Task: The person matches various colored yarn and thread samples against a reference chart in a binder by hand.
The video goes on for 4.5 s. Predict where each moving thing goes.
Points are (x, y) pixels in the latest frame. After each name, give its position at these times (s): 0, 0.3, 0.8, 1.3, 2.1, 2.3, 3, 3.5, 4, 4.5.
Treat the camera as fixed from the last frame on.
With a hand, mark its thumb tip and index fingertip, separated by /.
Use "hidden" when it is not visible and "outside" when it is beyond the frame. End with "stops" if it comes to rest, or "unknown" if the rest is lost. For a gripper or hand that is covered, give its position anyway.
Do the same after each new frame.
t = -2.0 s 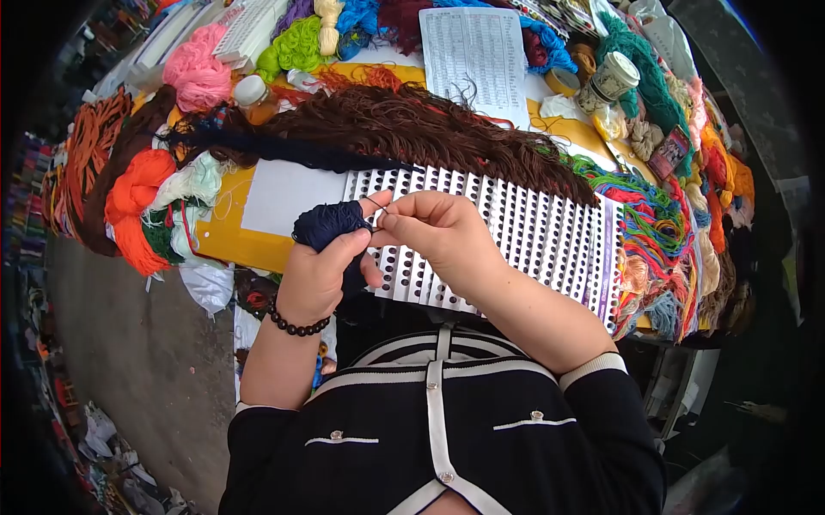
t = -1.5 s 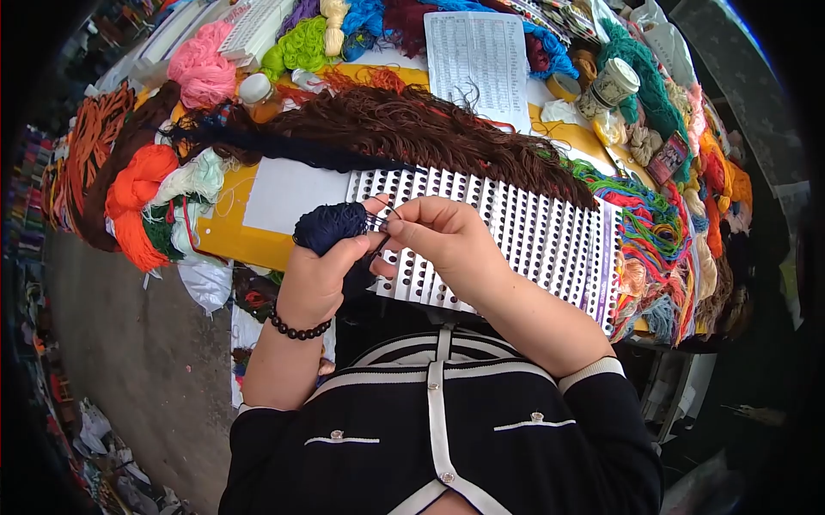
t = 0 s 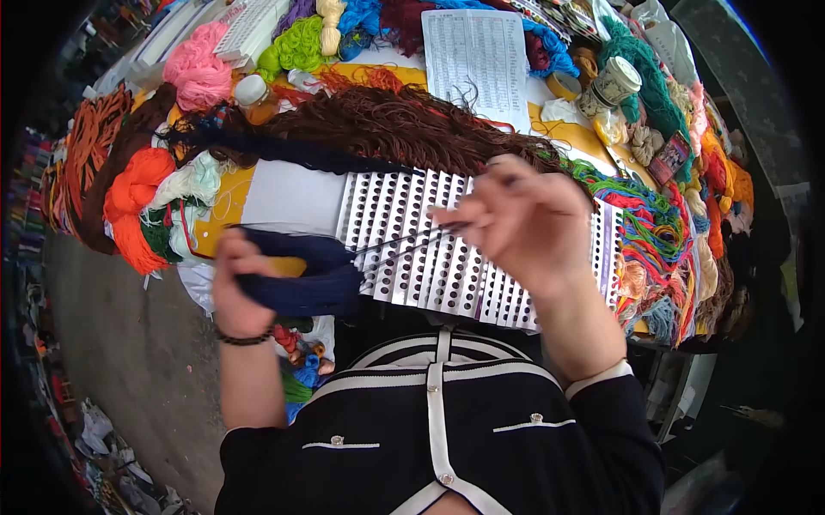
navy blue thread skein: (299, 281) (254, 292) (297, 226) (368, 171) (385, 155) (385, 158) (385, 156) (359, 152) (285, 209) (343, 233)
navy thread strands: (406, 241) (541, 224) (543, 202) (555, 204) (546, 198) (477, 189) (443, 172) (427, 177) (374, 160) hidden
left hand: (216, 244)/(230, 231) (130, 280)/(134, 271) (309, 169)/(330, 161) (429, 168)/(429, 166) (430, 157)/(427, 152) (435, 164)/(429, 161) (415, 149)/(414, 142) (394, 155)/(395, 141) (274, 139)/(286, 137) (385, 249)/(393, 210)
right hand: (526, 186)/(508, 177) (698, 169)/(689, 164) (536, 168)/(536, 165) (446, 175)/(445, 189) (453, 176)/(447, 174) (457, 170)/(451, 166) (452, 178)/(444, 175) (454, 169)/(445, 169) (442, 177)/(439, 176) (382, 238)/(373, 243)

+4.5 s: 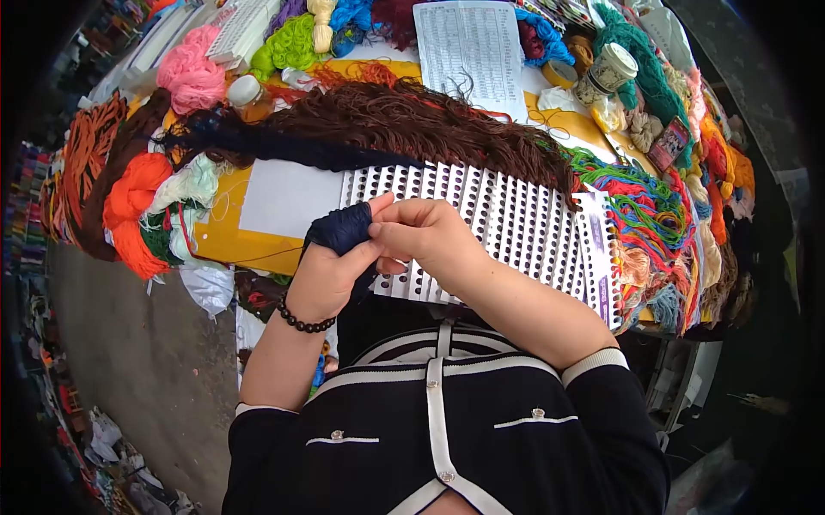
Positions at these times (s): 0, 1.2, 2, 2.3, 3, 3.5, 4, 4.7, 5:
navy blue thread skein: (340, 228) (320, 244) (374, 195) (390, 157) (397, 142) (330, 205) (331, 209) (338, 240) (349, 245)
navy thread strands: hidden (386, 231) (565, 191) (560, 191) (553, 190) (401, 154) hidden hidden hidden
left hand: (383, 242)/(390, 203) (346, 248)/(360, 233) (403, 155)/(415, 156) (441, 164)/(437, 158) (443, 147)/(443, 142) (349, 128)/(354, 116) (361, 228)/(382, 203) (377, 251)/(391, 213) (394, 257)/(399, 212)
right hand: (379, 231)/(370, 236) (408, 223)/(401, 224) (461, 174)/(461, 180) (461, 169)/(457, 183) (461, 167)/(456, 169) (457, 170)/(453, 170) (393, 209)/(387, 203) (393, 238)/(381, 243) (392, 245)/(382, 247)

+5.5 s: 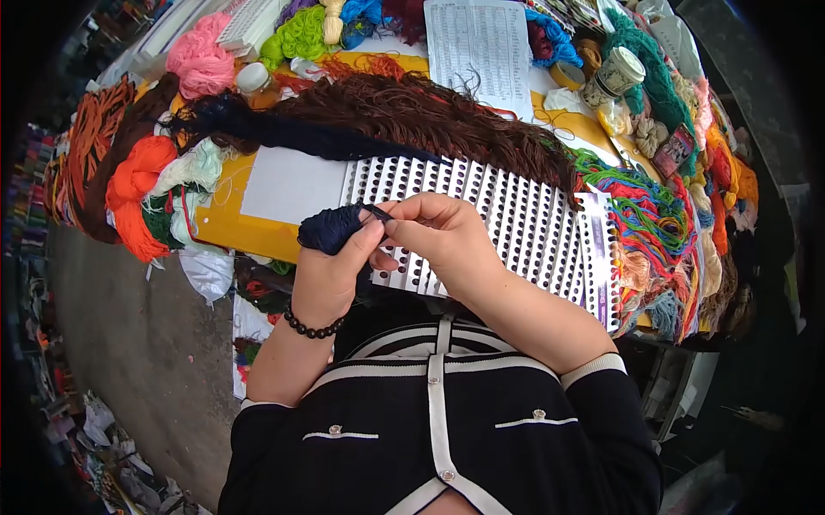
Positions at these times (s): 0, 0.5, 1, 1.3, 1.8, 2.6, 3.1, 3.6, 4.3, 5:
navy blue thread skein: (330, 229) (294, 259) (276, 238) (397, 183) (410, 149) (366, 189) (336, 179) (356, 222) (345, 220) (276, 258)
navy thread strands: hidden (429, 238) (570, 198) (574, 207) (576, 208) (431, 152) hidden hidden hidden hidden
left hand: (371, 229)/(389, 210) (207, 212)/(212, 206) (258, 163)/(280, 152) (430, 144)/(438, 149) (460, 168)/(459, 161) (390, 115)/(398, 108) (363, 192)/(387, 175) (394, 241)/(409, 202) (390, 228)/(405, 203) (176, 230)/(178, 203)
right hand: (391, 227)/(381, 223) (573, 165)/(555, 156) (582, 158)/(579, 153) (473, 167)/(473, 180) (471, 167)/(471, 181) (472, 169)/(469, 169) (421, 188)/(413, 187) (399, 228)/(390, 231) (406, 224)/(394, 222) (681, 174)/(672, 177)

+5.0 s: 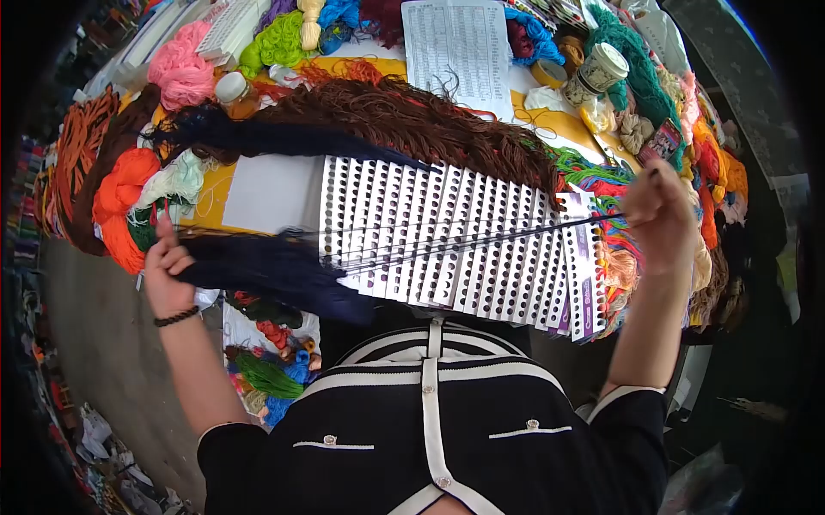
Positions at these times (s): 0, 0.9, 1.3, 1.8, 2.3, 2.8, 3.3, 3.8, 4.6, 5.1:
navy blue thread skein: (258, 268) (404, 154) (404, 142) (381, 173) (317, 184) (348, 226) (340, 228) (338, 229) (255, 280) (389, 202)
navy thread strands: (490, 238) (575, 212) (572, 214) (436, 166) hidden hidden hidden hidden hidden hidden
navy thread strands: hidden hidden hidden hidden hidden hidden hidden hidden (506, 253) (595, 216)
left hand: (159, 243)/(161, 217) (457, 169)/(454, 163) (449, 163)/(448, 152) (409, 142)/(416, 138) (335, 177)/(352, 162) (389, 247)/(399, 203) (375, 240)/(394, 211) (372, 239)/(394, 214) (160, 250)/(162, 220) (423, 152)/(438, 154)
right hand: (665, 172)/(656, 175) (470, 170)/(467, 186) (472, 171)/(468, 174) (467, 174)/(463, 176) (430, 186)/(425, 187) (393, 230)/(382, 235) (399, 229)/(388, 227) (401, 229)/(390, 225) (674, 188)/(665, 198) (495, 186)/(492, 187)

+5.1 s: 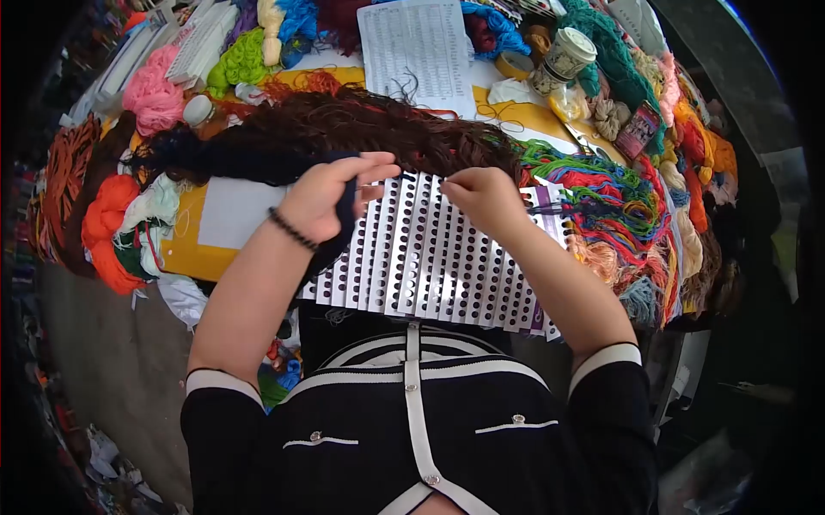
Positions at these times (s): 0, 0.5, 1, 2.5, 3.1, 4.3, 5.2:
navy blue thread skein: (340, 212) (370, 162) (375, 151) (307, 249) (306, 247) (230, 279) (373, 168)
left hand: (368, 160)/(388, 160) (423, 177)/(422, 167) (420, 158)/(420, 150) (346, 268)/(358, 222) (338, 263)/(357, 226) (206, 211)/(227, 185) (430, 185)/(428, 170)
right hand: (450, 186)/(449, 187) (439, 176)/(439, 191) (448, 180)/(442, 178) (346, 252)/(338, 260) (351, 259)/(338, 255) (597, 174)/(594, 169) (453, 180)/(451, 188)

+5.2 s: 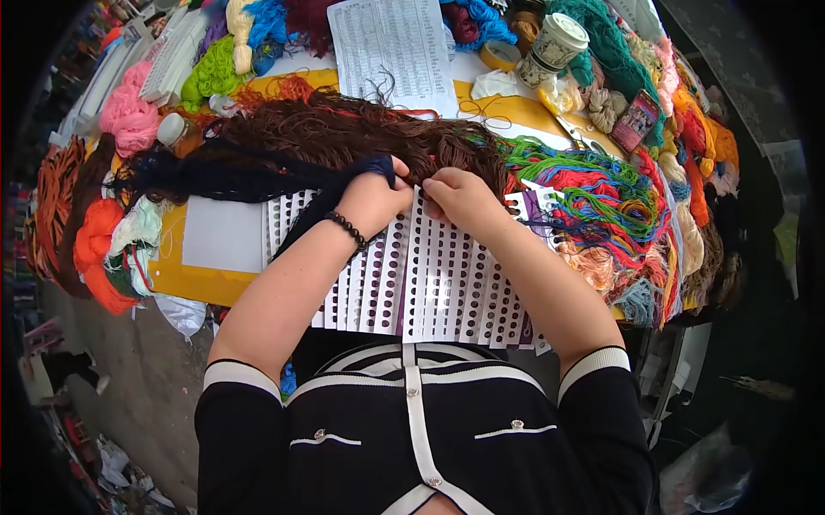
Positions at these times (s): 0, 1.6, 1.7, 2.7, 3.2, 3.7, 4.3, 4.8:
navy blue thread skein: (346, 180) (77, 159) (83, 181) (270, 314) (274, 311) (271, 305) (281, 305) (282, 289)
white and purple perforated thread card: hidden (569, 270) (569, 271) (561, 315) stops
right hand: (431, 188)/(429, 197) (588, 249)/(610, 233) (600, 250)/(622, 237) (342, 335)/(329, 337) (346, 333)/(334, 327) (349, 321)/(343, 320) (354, 316)/(344, 307) (492, 241)/(466, 250)

